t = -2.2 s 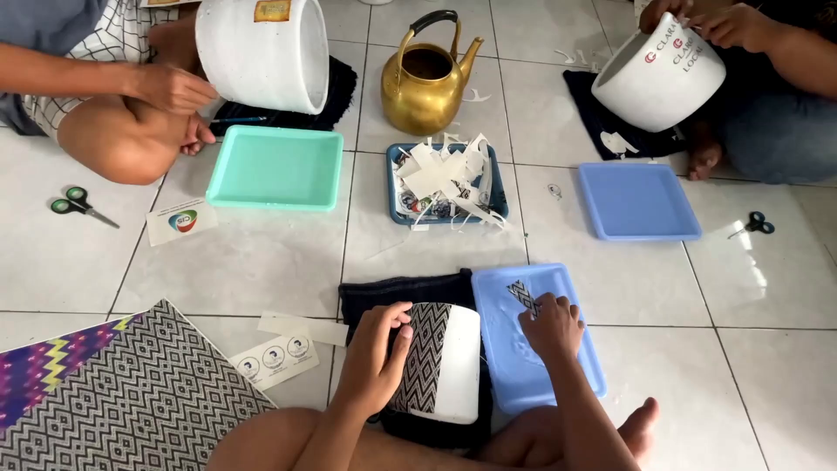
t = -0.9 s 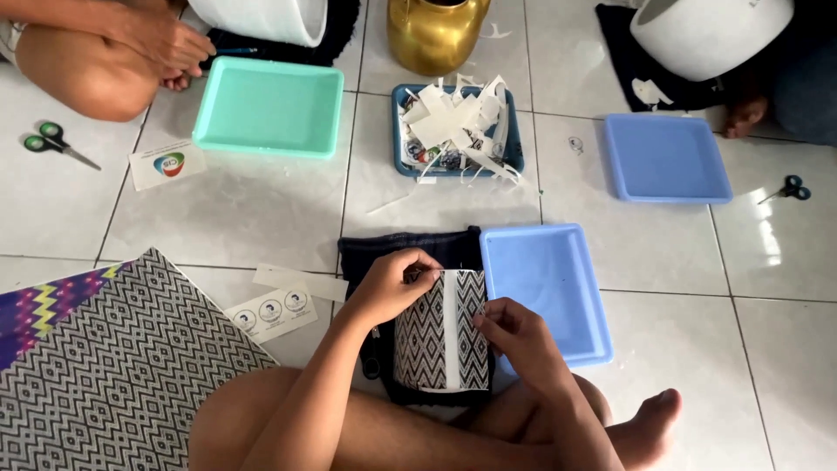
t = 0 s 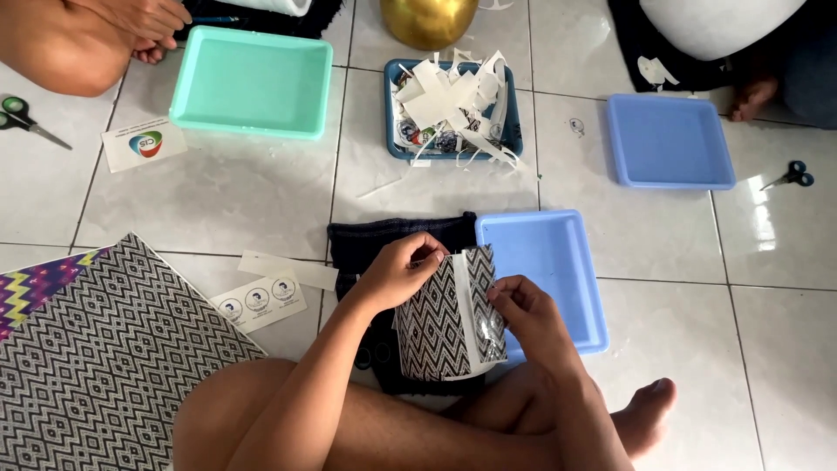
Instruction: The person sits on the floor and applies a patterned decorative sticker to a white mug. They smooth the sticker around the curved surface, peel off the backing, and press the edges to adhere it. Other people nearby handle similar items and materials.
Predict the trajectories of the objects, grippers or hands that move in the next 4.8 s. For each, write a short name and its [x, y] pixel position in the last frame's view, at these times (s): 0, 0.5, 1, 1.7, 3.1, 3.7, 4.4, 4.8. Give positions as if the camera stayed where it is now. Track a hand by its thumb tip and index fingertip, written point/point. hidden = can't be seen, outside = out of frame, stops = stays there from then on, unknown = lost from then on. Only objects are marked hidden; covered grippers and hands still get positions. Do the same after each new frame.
zigzag patterned sticker strip: [485, 305] [474, 313] stops
left hand: [438, 258]/[443, 260] [436, 259]/[440, 261] [436, 260]/[442, 262] [435, 259]/[441, 261] [437, 258]/[443, 260] [436, 256]/[442, 258] [454, 272]/[444, 255] [454, 273]/[443, 255]
right hand: [493, 292]/[492, 294] [478, 296]/[485, 304] [477, 298]/[483, 304] [475, 300]/[482, 304] stops

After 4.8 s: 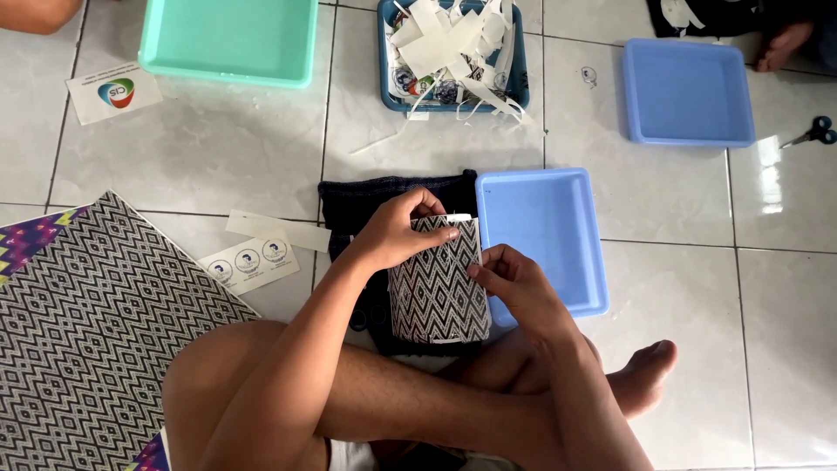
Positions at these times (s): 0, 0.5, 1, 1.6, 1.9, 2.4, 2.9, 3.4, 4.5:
white mug with zigzag pattern: [438, 279] [438, 279] [454, 299] [483, 294] [483, 294] [473, 275] [436, 283] stops
zigzag patterned sticker strip: [466, 280] [472, 282] [519, 324] [535, 301] [552, 299] [540, 273] [462, 279] stops
left hand: [451, 235]/[440, 216] [451, 222]/[441, 217] [499, 283]/[496, 205] [478, 299]/[469, 291] [517, 335]/[503, 316] [495, 186]/[478, 235] [426, 192]/[423, 214] [426, 214]/[427, 217] [432, 218]/[436, 217]
right hand: [467, 265]/[478, 267] [477, 274]/[482, 278] [524, 315]/[520, 310] [658, 309]/[601, 282] [583, 290]/[568, 276] [560, 256]/[546, 250] [473, 254]/[474, 244] [470, 253]/[471, 250] [465, 254]/[470, 253]

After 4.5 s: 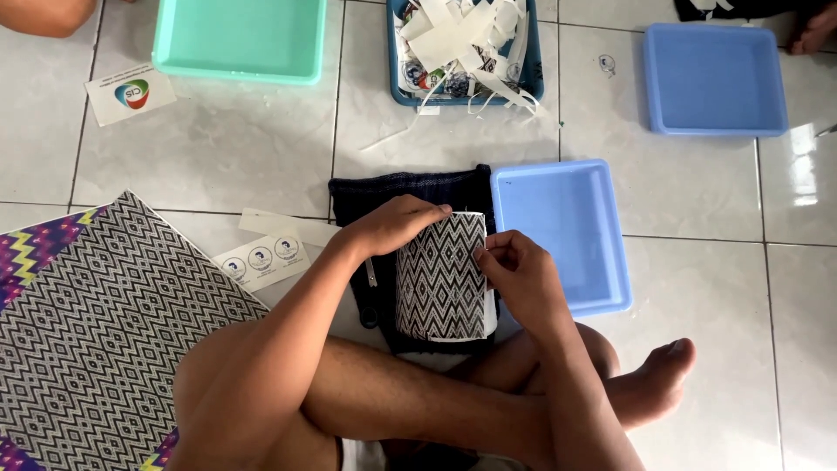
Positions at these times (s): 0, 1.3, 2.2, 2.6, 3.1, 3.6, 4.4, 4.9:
left hand: [442, 214]/[447, 213] [446, 208]/[446, 218] [456, 204]/[452, 222] [457, 228]/[455, 226] [463, 326]/[465, 195] [470, 317]/[460, 188] [461, 320]/[459, 190] [439, 210]/[447, 209]

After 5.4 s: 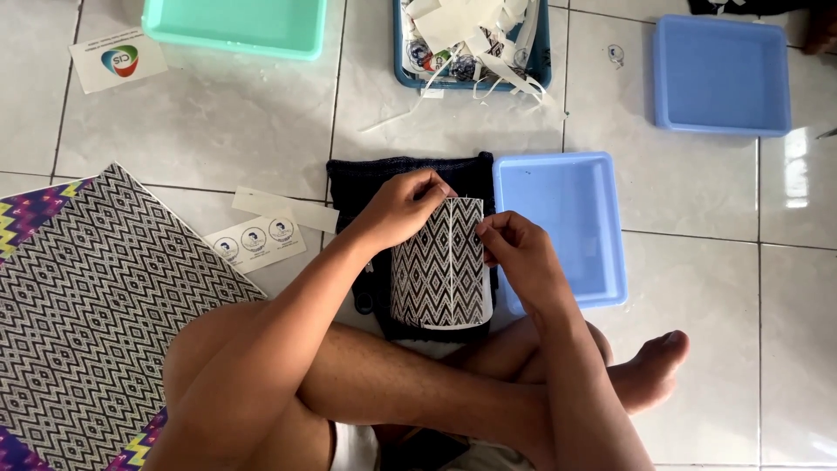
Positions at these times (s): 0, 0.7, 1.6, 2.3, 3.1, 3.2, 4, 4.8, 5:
zigzag patterned sticker strip: [468, 262] [497, 264] [488, 260] [497, 256] [499, 255] [500, 255] [498, 256] [493, 251] [488, 258]
left hand: [443, 193]/[447, 206] [439, 175]/[451, 197] [456, 206]/[457, 202] [467, 310]/[450, 212] [467, 310]/[459, 198] [468, 310]/[459, 198] [452, 245]/[451, 182] [440, 188]/[445, 221] [435, 194]/[446, 207]
right hand: [480, 225]/[477, 233] [501, 228]/[481, 223] [507, 233]/[490, 240] [511, 224]/[495, 232] [509, 226]/[495, 234] [509, 226]/[497, 234] [513, 224]/[499, 234] [508, 221]/[489, 230] [497, 227]/[482, 238]

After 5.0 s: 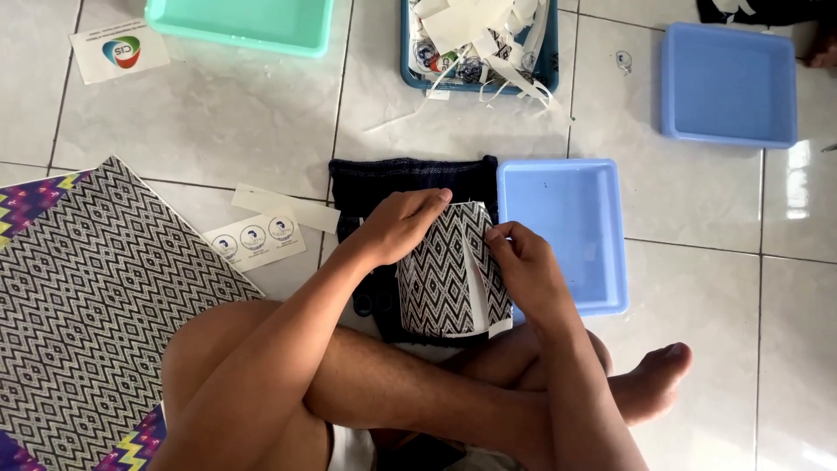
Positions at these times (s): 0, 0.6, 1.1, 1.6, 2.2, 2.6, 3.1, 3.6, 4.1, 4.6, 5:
white mug with zigzag pattern: [449, 268] [448, 268] [446, 270] [446, 270] [445, 266] [443, 266] [444, 267] [442, 267] [441, 270] [433, 276] [429, 280]
zigzag patterned sticker strip: [490, 264] [487, 267] [482, 269] [481, 269] [478, 266] [474, 267] [474, 266] [472, 267] [471, 270] [461, 275] [457, 277]
left hand: [439, 199]/[449, 211] [444, 196]/[436, 228] [444, 198]/[447, 221] [448, 205]/[454, 220] [447, 200]/[448, 218] [448, 202]/[447, 218] [446, 204]/[445, 219] [446, 205]/[446, 220] [446, 207]/[446, 221] [436, 209]/[440, 223] [441, 233]/[440, 225]
right hand: [500, 234]/[485, 244] [499, 233]/[482, 245] [493, 235]/[478, 249] [490, 236]/[479, 249] [492, 259]/[486, 273] [488, 265]/[485, 277] [482, 277]/[484, 282] [471, 281]/[479, 282] [463, 288]/[476, 286] [452, 296]/[468, 292] [472, 279]/[470, 293]

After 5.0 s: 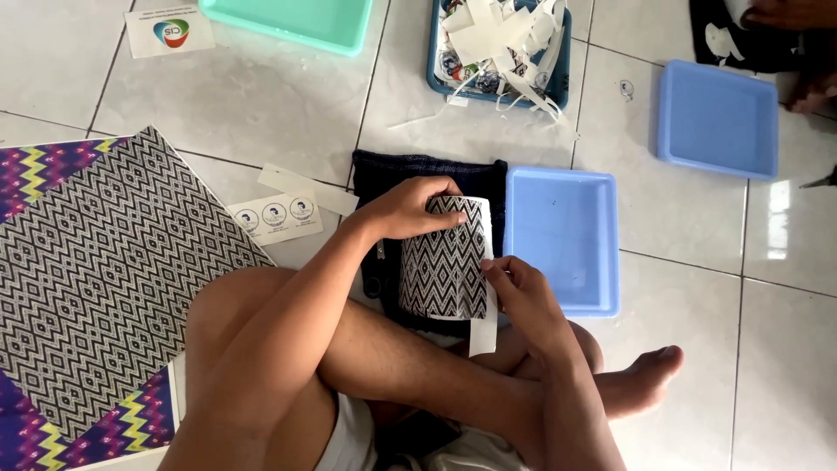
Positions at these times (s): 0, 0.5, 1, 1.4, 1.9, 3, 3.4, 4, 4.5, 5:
left hand: [462, 214]/[460, 209] [461, 224]/[459, 213] [450, 226]/[459, 213] [456, 221]/[463, 208] [459, 220]/[464, 210] [471, 222]/[462, 203] [470, 227]/[465, 206] [471, 234]/[466, 206] stops
right hand: [485, 261]/[480, 276] [489, 265]/[478, 279] [480, 278]/[486, 286] [487, 270]/[490, 279] [486, 270]/[491, 277] [490, 271]/[492, 278] [489, 273]/[491, 280] [488, 276]/[491, 281] [487, 273]/[490, 280] [484, 284]/[493, 289]

